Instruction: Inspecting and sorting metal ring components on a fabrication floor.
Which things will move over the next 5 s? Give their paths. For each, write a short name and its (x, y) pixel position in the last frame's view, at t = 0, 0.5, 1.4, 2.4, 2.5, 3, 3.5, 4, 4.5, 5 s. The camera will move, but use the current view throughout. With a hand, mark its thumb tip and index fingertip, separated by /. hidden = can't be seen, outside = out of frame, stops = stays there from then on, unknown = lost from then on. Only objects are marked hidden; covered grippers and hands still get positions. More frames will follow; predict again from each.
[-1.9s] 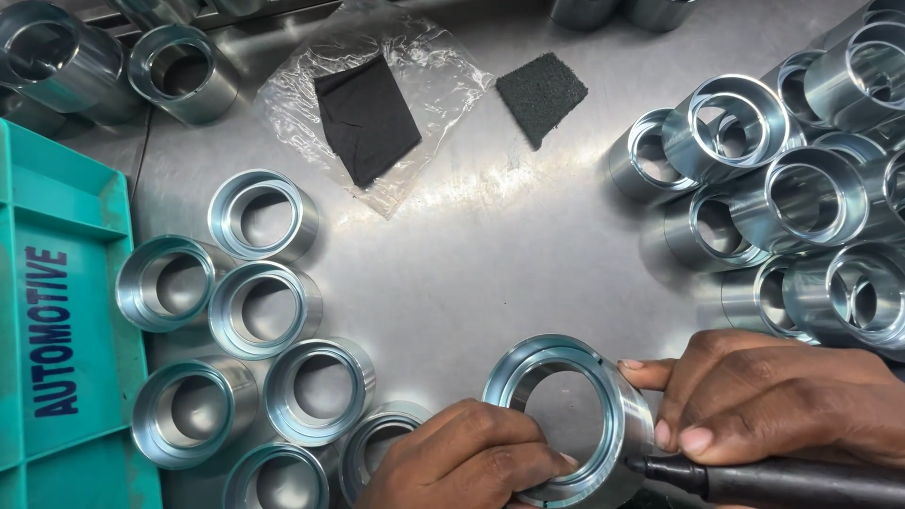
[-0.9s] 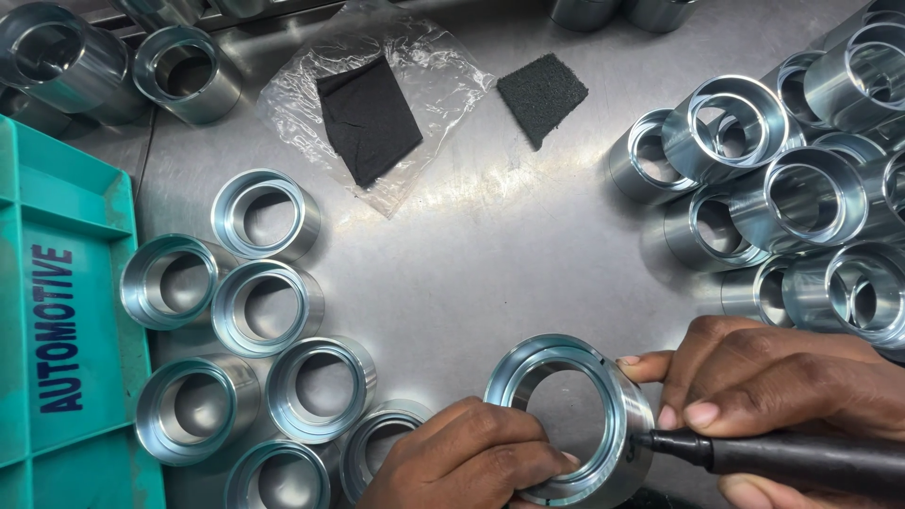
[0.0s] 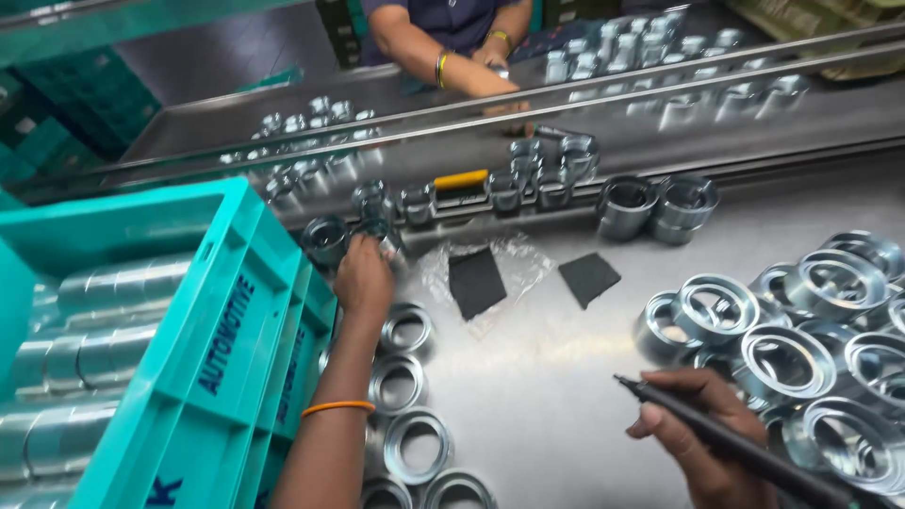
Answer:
black marker with green cap: (728, 438) (683, 442) outside (586, 402) stops
shiny metal ring: (396, 383) (396, 383) (396, 383) (396, 383) (396, 383) (396, 383) (396, 383) (431, 427) (459, 424) (205, 185)
shiny metal ring: (419, 447) (419, 447) (419, 447) (419, 447) (419, 447) (420, 436) outside outside outside hidden
shiny metal ring: (382, 498) (382, 498) (382, 498) (389, 492) (397, 463) (434, 407) (202, 470) outside outside hidden
shiny metal ring: (460, 496) (460, 496) (460, 496) (460, 496) (471, 498) (484, 368) (411, 354) (438, 395) (484, 393) (245, 139)
left hand: (389, 252)/(380, 242) (395, 253)/(383, 239) outside/(566, 449) outside outside/(400, 500) (442, 459)/(438, 444) unknown
right hand: (652, 411)/(648, 388) (615, 415)/(622, 392) outside outside/(495, 490) outside (496, 414)/(498, 384) (419, 411)/(410, 375) (451, 459)/(432, 414) (483, 445)/(478, 415) (303, 249)/(266, 156)

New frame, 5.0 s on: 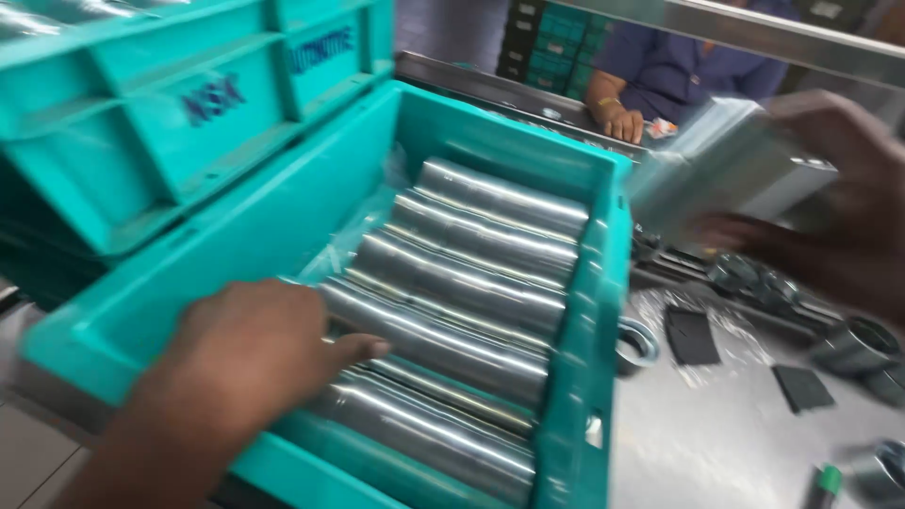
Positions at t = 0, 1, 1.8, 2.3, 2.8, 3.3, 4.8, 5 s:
black marker with green cap: (823, 491) (823, 491) hidden hidden hidden (796, 486) (667, 398) (667, 398)
shiny metal ring: hidden hidden (591, 339) (517, 142) (336, 186) (336, 186) hidden hidden
shiny metal ring: (572, 351) (572, 351) (582, 348) (548, 151) (370, 199) (370, 199) hidden hidden
shiny metal ring: hidden hidden hidden hidden hidden hidden (810, 473) (777, 498)
left hand: (374, 360)/(284, 376) (375, 323)/(290, 353) (334, 310)/(253, 339) (371, 325)/(293, 349) (368, 324)/(302, 352) (345, 309)/(287, 292) (748, 446)/(715, 412) outside/(752, 506)
right hand: (749, 264)/(778, 186) (646, 339)/(649, 323) (586, 368)/(592, 352) (555, 198)/(551, 126) (411, 157)/(393, 121) (768, 476)/(791, 435) (838, 502)/(834, 444) (802, 498)/(803, 460)

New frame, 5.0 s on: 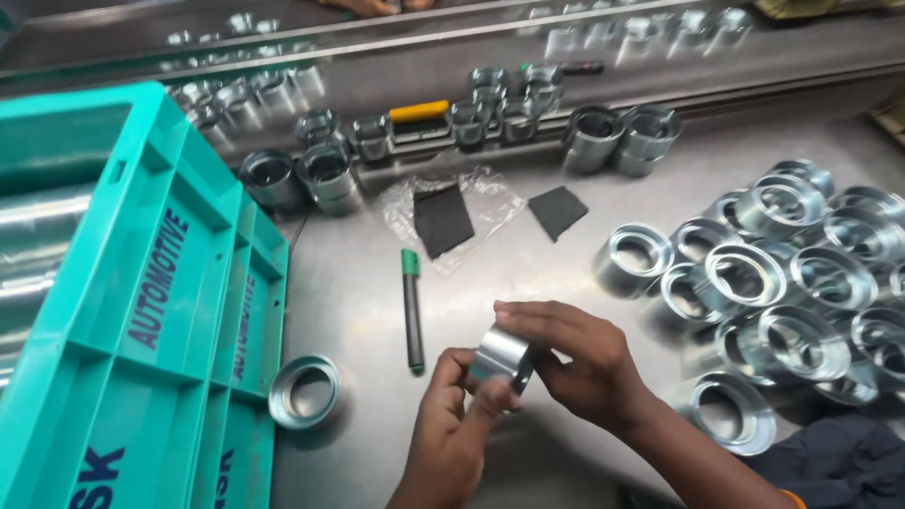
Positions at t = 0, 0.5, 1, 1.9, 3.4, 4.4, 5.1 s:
shiny metal ring: (502, 362) (506, 371) (508, 377) (476, 365) (458, 379) (397, 369) (397, 369)
shiny metal ring: (742, 279) (742, 279) (742, 279) (742, 279) (742, 279) (517, 389) (514, 389)
left hand: (497, 379)/(502, 370) (521, 411)/(517, 399) (533, 422)/(526, 402) (437, 366)/(470, 362) (443, 358)/(447, 356) (535, 430)/(524, 413) (528, 430)/(524, 410)
right hand: (524, 347)/(501, 318) (504, 359)/(486, 319) (499, 366)/(479, 351) (516, 327)/(485, 359) (599, 301)/(609, 290) (507, 369)/(491, 337) (496, 374)/(480, 348)

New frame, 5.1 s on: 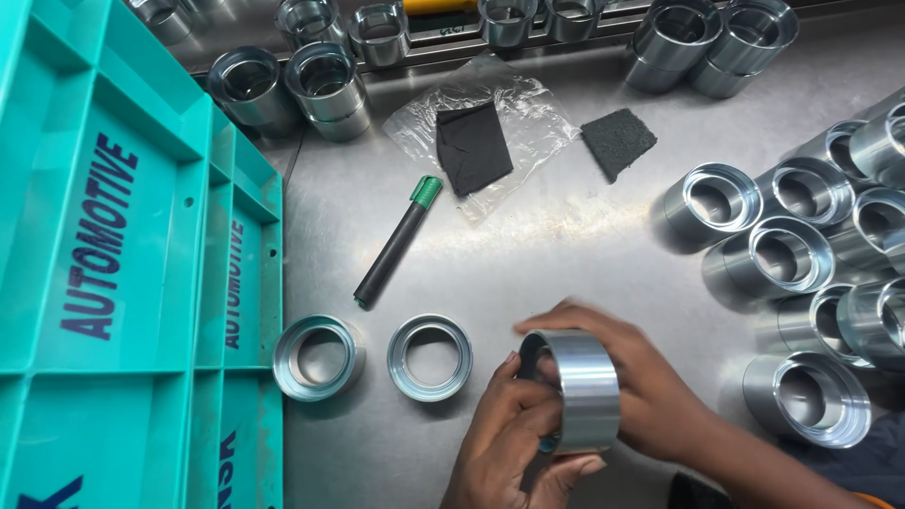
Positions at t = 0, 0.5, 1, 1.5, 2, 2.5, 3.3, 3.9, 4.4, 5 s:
shiny metal ring: (570, 390) (512, 355) (541, 375) (504, 424) (525, 418) (522, 368) (451, 308) stops
shiny metal ring: (771, 262) (771, 262) (771, 262) (771, 262) (771, 262) (771, 262) (598, 365) (582, 406) (578, 398) (546, 381)
left hand: (596, 454)/(576, 408) (450, 355)/(496, 348) (484, 367)/(525, 360) (410, 367)/(504, 324) (439, 361)/(471, 313) (539, 406)/(525, 347) (536, 404)/(530, 375) (598, 457)/(583, 421) (599, 458)/(582, 421) (495, 383)/(531, 365)
right hand: (550, 373)/(524, 334) (567, 354)/(521, 324) (543, 424)/(521, 338) (582, 486)/(552, 409) (556, 490)/(552, 452) (589, 335)/(600, 328) (631, 350)/(593, 292) (559, 393)/(538, 339) (567, 390)/(526, 354) (569, 377)/(534, 343)

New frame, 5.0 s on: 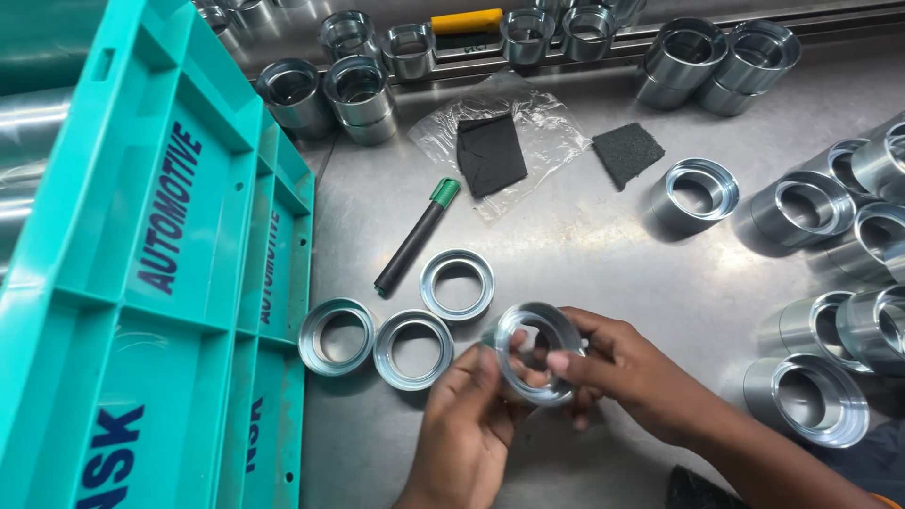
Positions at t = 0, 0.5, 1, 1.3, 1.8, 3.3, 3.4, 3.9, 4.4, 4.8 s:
shiny metal ring: (536, 353) (488, 373) (512, 379) (509, 385) (510, 396) (491, 361) stops
shiny metal ring: (693, 197) (693, 197) (693, 197) (693, 197) (693, 197) (601, 322) (584, 341) (591, 415) (573, 388) (571, 390)
left hand: (490, 356)/(525, 344) (409, 338)/(497, 313) (430, 338)/(510, 331) (436, 335)/(495, 319) (486, 355)/(457, 308) (569, 395)/(558, 348) (543, 389)/(534, 352) (585, 451)/(579, 408) (602, 456)/(582, 414) (587, 441)/(573, 402)
right hand: (558, 354)/(529, 326) (536, 459)/(516, 402) (555, 498)/(491, 392) (566, 404)/(573, 371) (530, 469)/(542, 389) (630, 362)/(608, 311) (618, 373)/(587, 341) (567, 390)/(558, 349) (559, 383)/(525, 346) (553, 384)/(532, 335)

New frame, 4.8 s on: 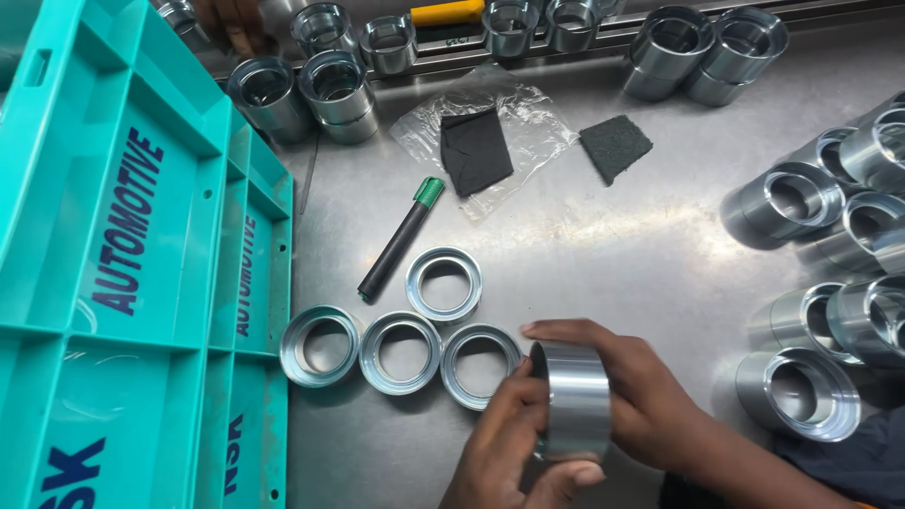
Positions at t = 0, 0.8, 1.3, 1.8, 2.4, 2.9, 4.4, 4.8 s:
shiny metal ring: (400, 352) (400, 352) (400, 352) (400, 352) (400, 352) (373, 286) (375, 277) (375, 277)
shiny metal ring: (443, 284) (443, 284) (443, 284) (443, 284) (443, 284) (421, 225) stops
shiny metal ring: (479, 366) (479, 366) (479, 366) (479, 366) (479, 366) (455, 290) stops
shiny metal ring: (570, 400) (554, 386) (497, 387) (507, 439) (477, 472) (400, 369) (384, 389) (384, 389)
shiny metal ring: (799, 393) (799, 393) (799, 393) (799, 393) (781, 381) (659, 285) (577, 400) (572, 391)
left hand: (587, 451)/(572, 406) (528, 386)/(554, 377) (422, 354)/(477, 312) (444, 363)/(491, 324) (516, 488)/(516, 429) (456, 391)/(479, 319) (591, 459)/(577, 419) (580, 436)/(572, 399)
right hand: (551, 391)/(528, 340) (558, 361)/(526, 357) (537, 457)/(510, 388) outside/(491, 445) (730, 320)/(745, 290) (627, 334)/(613, 270) (563, 389)/(536, 343) (572, 377)/(549, 333)

